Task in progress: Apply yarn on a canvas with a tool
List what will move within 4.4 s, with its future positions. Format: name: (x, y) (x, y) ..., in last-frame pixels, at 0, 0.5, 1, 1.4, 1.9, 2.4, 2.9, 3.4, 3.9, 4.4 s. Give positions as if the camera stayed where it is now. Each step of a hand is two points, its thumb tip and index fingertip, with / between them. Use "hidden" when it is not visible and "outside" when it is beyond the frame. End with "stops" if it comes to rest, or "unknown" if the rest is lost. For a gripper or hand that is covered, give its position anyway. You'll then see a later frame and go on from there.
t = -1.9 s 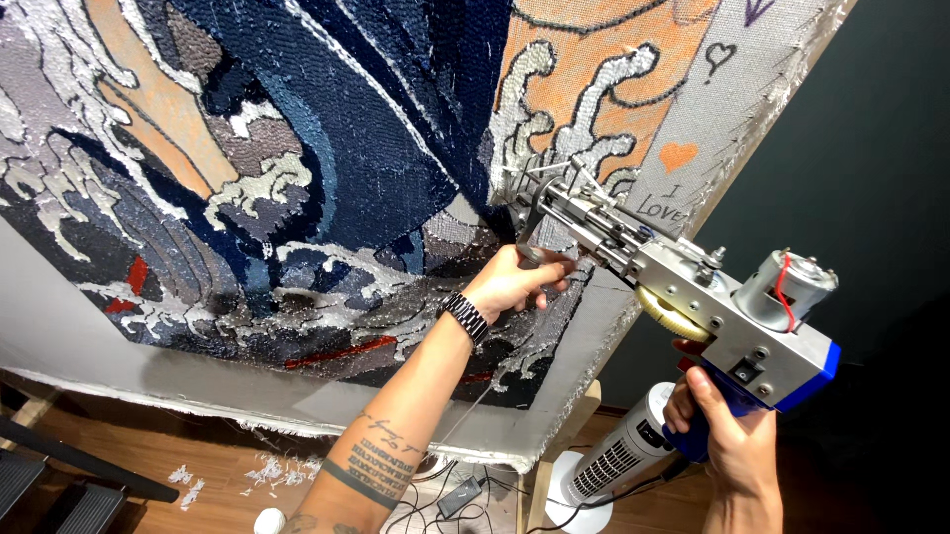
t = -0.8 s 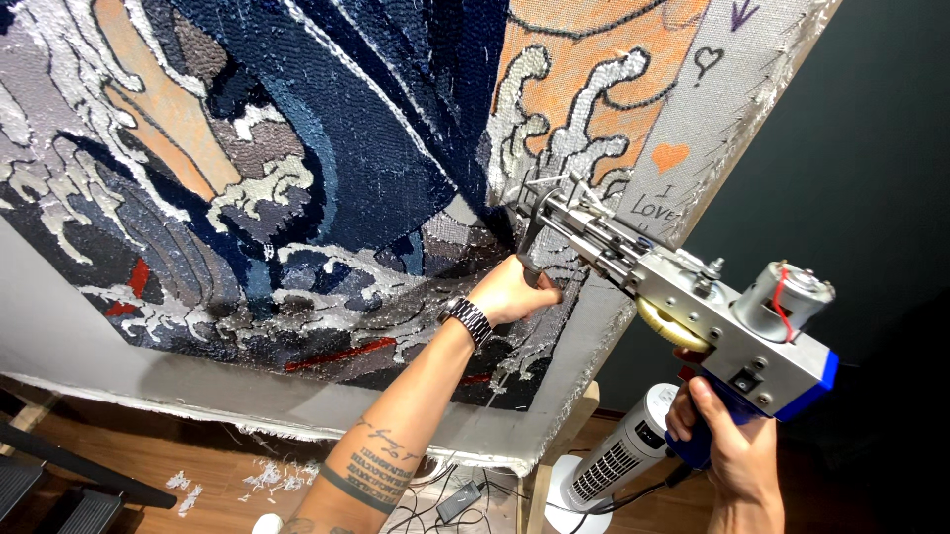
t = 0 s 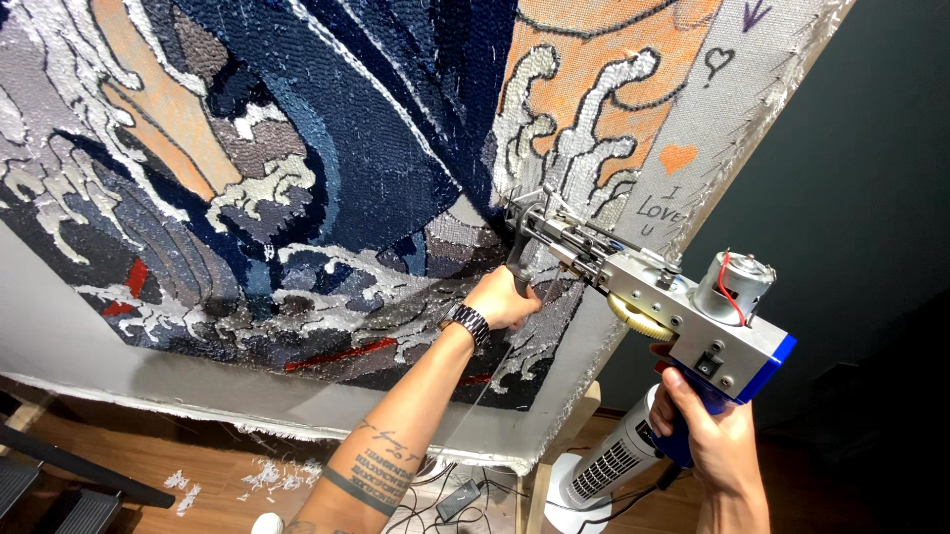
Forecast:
silver and blue tufting gun: (671, 311) (660, 298) (650, 295) (652, 292) (660, 279) (674, 292) (698, 303) (720, 325) (688, 319) (675, 311)
left hand: (535, 303)/(534, 308) (535, 292)/(530, 296) (547, 270)/(534, 275) (550, 271)/(530, 263) (548, 251)/(537, 252) (558, 265)/(549, 275) (568, 275)/(565, 280) (592, 293)/(597, 281) (567, 310)/(549, 315) (544, 310)/(540, 312)
right hand: (664, 371)/(652, 354) (651, 354)/(647, 349) (636, 349)/(648, 354) (639, 348)/(634, 351) (645, 336)/(640, 337) (666, 348)/(656, 339) (689, 368)/(674, 350) (713, 387)/(693, 362) (686, 384)/(669, 360) (671, 373)/(657, 356)

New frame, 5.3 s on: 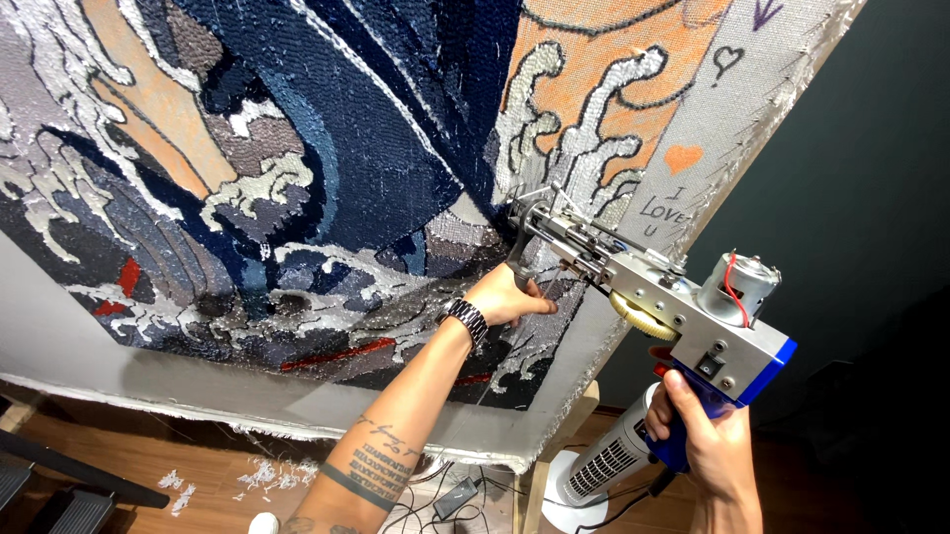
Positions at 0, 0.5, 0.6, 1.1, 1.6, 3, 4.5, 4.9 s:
silver and blue tufting gun: (672, 311) (665, 305) (660, 302) (647, 302) (653, 299) (711, 331) (721, 340) (718, 340)
left hand: (557, 310)/(534, 307) (554, 302)/(532, 304) (557, 291)/(525, 294) (544, 274)/(530, 270) (543, 268)/(529, 266) (572, 297)/(551, 300) (508, 176)/(510, 179) (519, 202)/(515, 203)
right hand: (668, 374)/(664, 364) (658, 366)/(648, 354) (651, 366)/(658, 369) (629, 358)/(643, 363) (634, 356)/(635, 360) (704, 395)/(710, 393) (719, 412)/(716, 398) (714, 408)/(720, 411)

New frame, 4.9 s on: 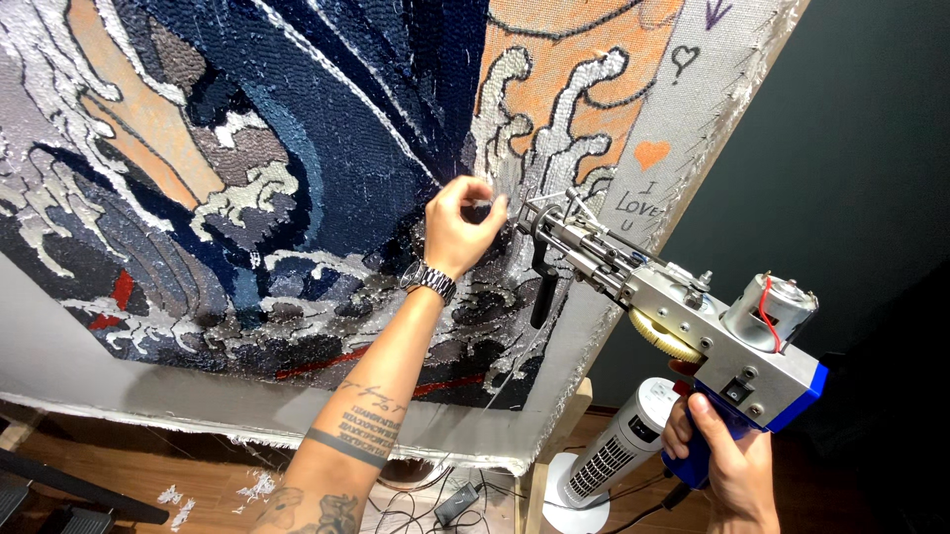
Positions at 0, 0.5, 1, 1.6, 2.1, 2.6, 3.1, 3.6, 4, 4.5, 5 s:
silver and blue tufting gun: (693, 331) (687, 331) (671, 328) (645, 310) (644, 308) (630, 296) (640, 304) (643, 307) (636, 304) (655, 317) (647, 308)
left hand: (498, 203)/(494, 204) (502, 208)/(502, 214) (513, 250)/(519, 264) (539, 291)/(531, 290) (538, 289)/(532, 289) (518, 265)/(521, 278) (519, 272)/(527, 278) (522, 276)/(524, 291) (518, 272)/(524, 276) (531, 288)/(535, 286) (527, 283)/(529, 284)
right hand: (691, 396)/(698, 400) (689, 400)/(680, 376) (672, 392)/(668, 368) (643, 372)/(638, 358) (640, 368)/(631, 352) (621, 356)/(630, 358) (627, 361)/(636, 370) (633, 365)/(625, 358) (624, 362)/(618, 352) (647, 377)/(635, 360) (642, 367)/(636, 361)

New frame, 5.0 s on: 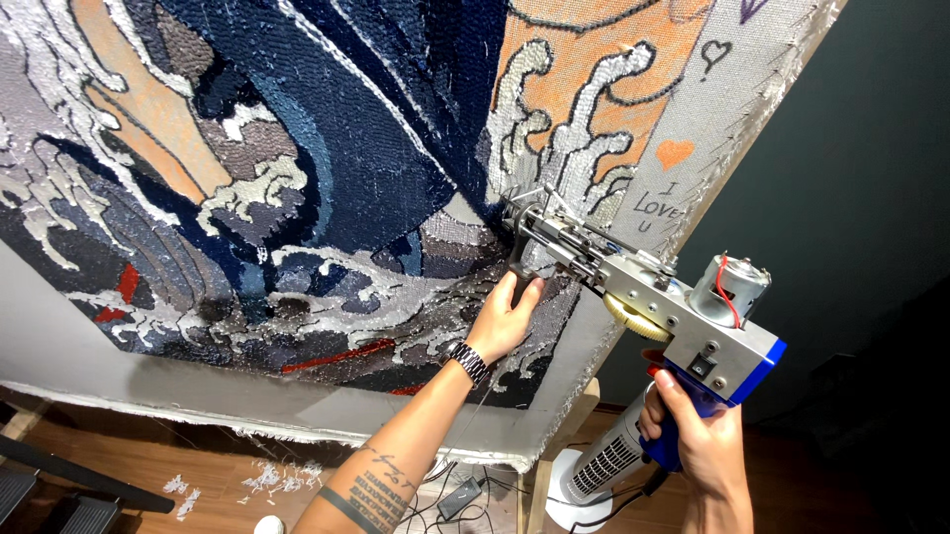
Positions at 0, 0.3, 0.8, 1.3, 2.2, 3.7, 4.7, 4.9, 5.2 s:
silver and blue tufting gun: (665, 311) (662, 309) (653, 300) (653, 298) (657, 277) (677, 316) (653, 301) (665, 306) (678, 319)
left hand: (539, 283)/(541, 283) (534, 279)/(539, 280) (529, 267)/(535, 268) (530, 266)/(536, 270) (529, 244)/(537, 243) (562, 291)/(546, 311) (545, 263)/(537, 284) (544, 273)/(543, 286) (552, 280)/(561, 292)
right hand: (660, 373)/(653, 366) (656, 370)/(650, 367) (642, 359)/(643, 363) (636, 359)/(628, 360) (644, 339)/(638, 342) (672, 383)/(654, 362) (639, 361)/(644, 369) (651, 365)/(637, 352) (667, 383)/(650, 372)

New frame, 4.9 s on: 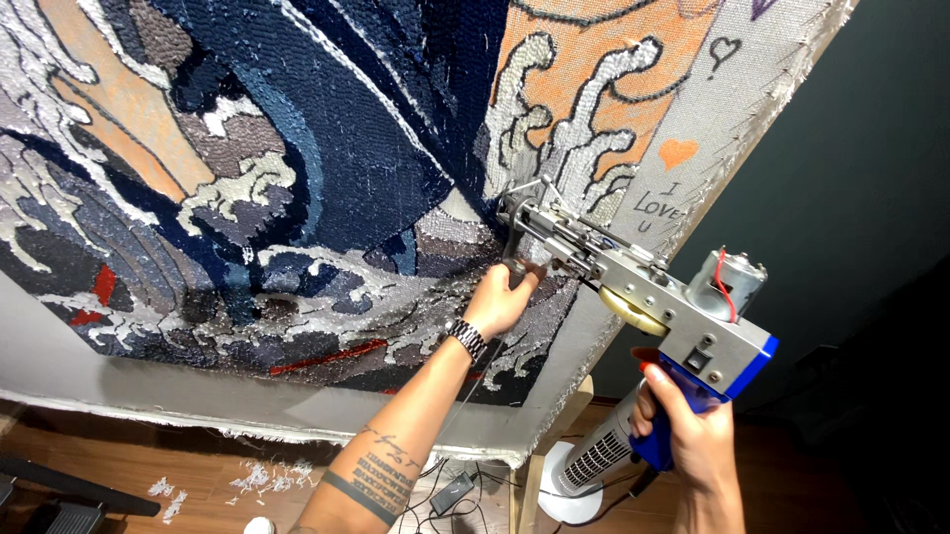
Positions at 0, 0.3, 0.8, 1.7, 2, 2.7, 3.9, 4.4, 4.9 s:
silver and blue tufting gun: (662, 307) (676, 321) (667, 313) (655, 302) (657, 293) (669, 285) (700, 324) (675, 331) (676, 314)
left hand: (539, 273)/(537, 286) (547, 281)/(556, 292) (543, 276)/(554, 286) (539, 263)/(539, 278) (543, 252)/(531, 276) (538, 257)/(553, 260) (565, 295)/(548, 307) (544, 322)/(539, 329) (552, 302)/(535, 312)
right hand: (650, 369)/(636, 354) (666, 387)/(649, 375) (656, 377)/(639, 365) (640, 364)/(628, 366) (645, 357)/(633, 358) (657, 350)/(661, 360) (698, 397)/(689, 389) (675, 402)/(659, 385) (675, 384)/(666, 379)

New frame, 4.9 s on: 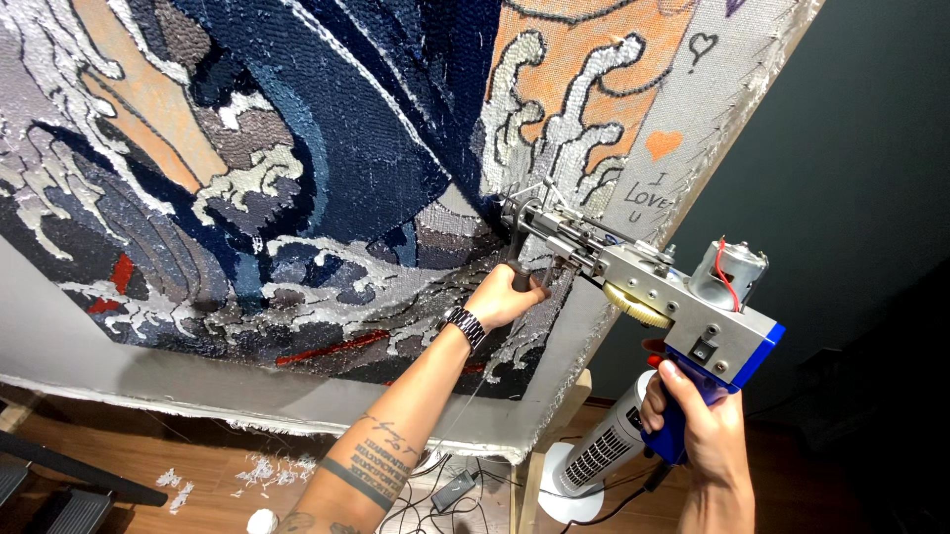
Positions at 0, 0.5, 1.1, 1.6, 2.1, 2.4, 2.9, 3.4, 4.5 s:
silver and blue tufting gun: (667, 301) (659, 291) (638, 296) (642, 288) (650, 275) (670, 285) (706, 315) (669, 311) (646, 291)
left hand: (550, 292)/(533, 301) (541, 287)/(531, 293) (553, 274)/(546, 265) (557, 261)/(550, 254) (557, 250)/(549, 243) (553, 252)/(555, 257) (572, 283)/(554, 293) (561, 298)/(550, 298) (557, 272)/(541, 271)
right hand: (662, 365)/(655, 361) (654, 353)/(639, 341) (621, 349)/(629, 363) (629, 342)/(624, 348) (636, 333)/(631, 339) (654, 347)/(659, 355) (698, 381)/(680, 361) (661, 375)/(653, 369) (632, 350)/(631, 354)

